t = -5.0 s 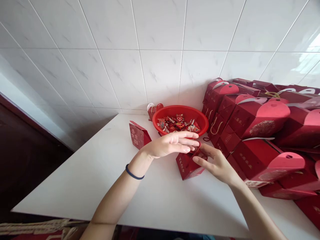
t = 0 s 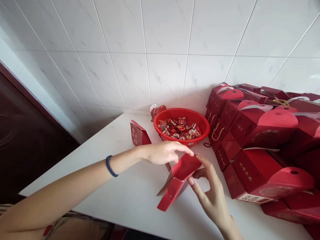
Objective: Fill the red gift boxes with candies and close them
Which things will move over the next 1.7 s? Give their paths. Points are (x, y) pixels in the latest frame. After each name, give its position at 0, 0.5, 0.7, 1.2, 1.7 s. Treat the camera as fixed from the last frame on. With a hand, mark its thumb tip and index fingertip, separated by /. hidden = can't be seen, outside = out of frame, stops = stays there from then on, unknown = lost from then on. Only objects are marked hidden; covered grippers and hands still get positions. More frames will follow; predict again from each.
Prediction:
red gift box with open flaps: (180, 177) (180, 174) (178, 171) (190, 175) (183, 172)
left hand: (179, 161)/(193, 158) (187, 194)/(196, 176) (184, 187)/(191, 177) (192, 175)/(187, 168) (180, 162)/(181, 156)
right hand: (189, 177)/(195, 157) (189, 168)/(192, 152) (191, 169)/(195, 155) (203, 187)/(200, 185) (189, 178)/(191, 172)

